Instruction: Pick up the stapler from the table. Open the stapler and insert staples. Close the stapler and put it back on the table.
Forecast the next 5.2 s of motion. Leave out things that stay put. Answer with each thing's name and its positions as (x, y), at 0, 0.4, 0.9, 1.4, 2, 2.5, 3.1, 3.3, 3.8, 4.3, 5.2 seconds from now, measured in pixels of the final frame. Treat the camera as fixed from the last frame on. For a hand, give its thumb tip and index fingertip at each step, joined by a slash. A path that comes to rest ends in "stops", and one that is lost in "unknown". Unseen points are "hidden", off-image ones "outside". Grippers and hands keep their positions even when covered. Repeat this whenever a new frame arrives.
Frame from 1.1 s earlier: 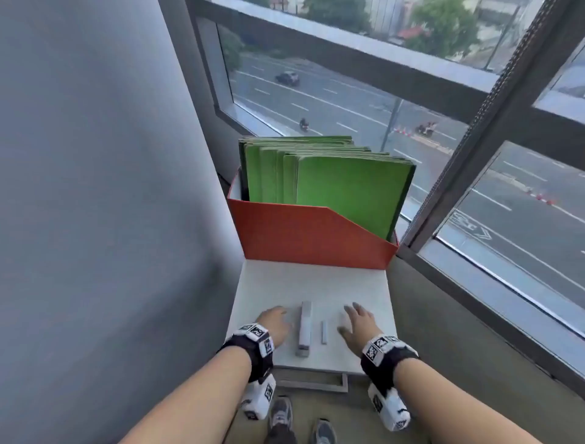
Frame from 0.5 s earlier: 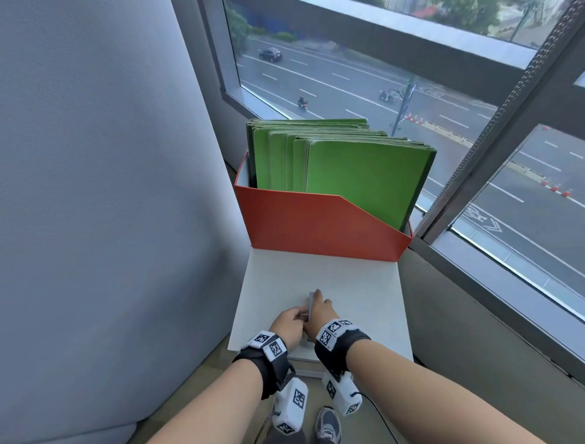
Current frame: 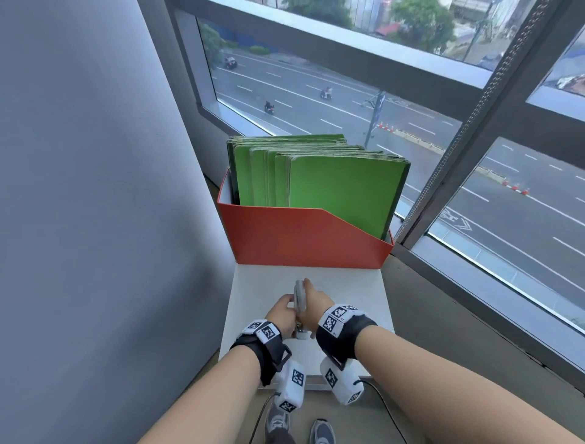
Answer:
light grey stapler: (300, 304) (303, 298) (296, 297) (297, 293) (293, 302) (291, 300) (293, 302) (294, 303) (292, 300) (287, 303) (297, 311)
strip of staples: (322, 337) (322, 337) (322, 337) (322, 337) (322, 337) (323, 334) (301, 300) (297, 298) hidden hidden hidden
left hand: (293, 317)/(302, 302) (297, 306)/(303, 297) (293, 303)/(297, 296) (287, 315)/(296, 306) (291, 319)/(293, 315) (294, 318)/(293, 309) (294, 324)/(294, 308) (293, 325)/(295, 309) (292, 322)/(293, 307) (292, 321)/(288, 310) (289, 334)/(296, 321)
right hand: (298, 317)/(304, 282) (305, 298)/(314, 269) (304, 260)/(312, 262) (302, 252)/(325, 250) (323, 328)/(323, 313) (323, 327)/(322, 324) (302, 302)/(305, 296) (302, 304)/(302, 299) (296, 321)/(296, 316) (303, 288)/(303, 283) (304, 258)/(305, 262)

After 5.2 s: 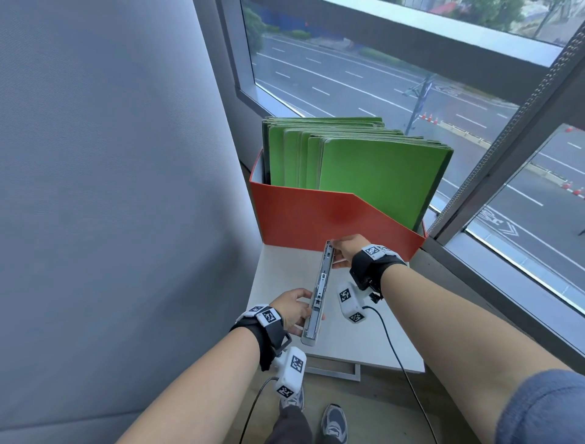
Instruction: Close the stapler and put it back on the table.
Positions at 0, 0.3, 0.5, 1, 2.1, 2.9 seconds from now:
light grey stapler: (319, 294) (322, 289) (323, 289) (319, 286) (287, 265) (276, 263)
left hand: (309, 315)/(317, 303) (319, 307)/(321, 298) (316, 297)/(323, 290) (314, 265)/(323, 278) (294, 257)/(295, 260) (281, 260)/(279, 269)
right hand: (330, 243)/(330, 247) (331, 241)/(327, 241) (328, 259)/(326, 255) (324, 286)/(323, 285) (288, 269)/(284, 265) (276, 270)/(276, 267)

